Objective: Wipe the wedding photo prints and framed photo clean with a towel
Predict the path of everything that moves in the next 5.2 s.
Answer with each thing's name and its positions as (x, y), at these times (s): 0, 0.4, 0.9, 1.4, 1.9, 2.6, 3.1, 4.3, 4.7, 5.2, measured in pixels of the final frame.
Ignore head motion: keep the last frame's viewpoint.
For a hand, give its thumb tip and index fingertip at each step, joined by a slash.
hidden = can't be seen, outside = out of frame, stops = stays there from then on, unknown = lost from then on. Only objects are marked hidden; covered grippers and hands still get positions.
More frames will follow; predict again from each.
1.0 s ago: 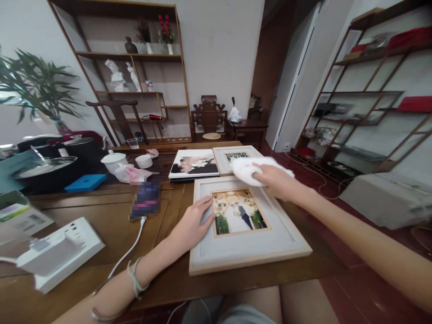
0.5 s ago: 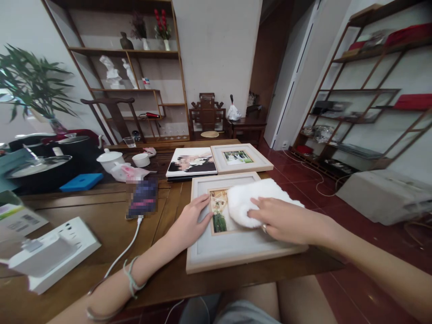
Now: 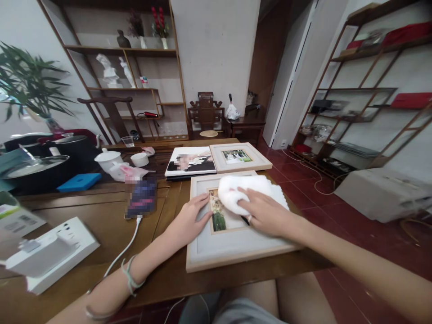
white fluffy towel: (250, 194) (247, 188) (256, 218) (251, 189) (253, 223) (248, 205) (249, 196) (239, 184) (241, 199) (242, 232)
right hand: (252, 214)/(235, 206) (246, 205)/(232, 203) (270, 245)/(245, 238) (248, 202)/(234, 198) (264, 250)/(241, 245) (254, 226)/(236, 226) (251, 216)/(234, 209) (242, 201)/(223, 197) (246, 222)/(226, 221) (254, 269)/(231, 261)

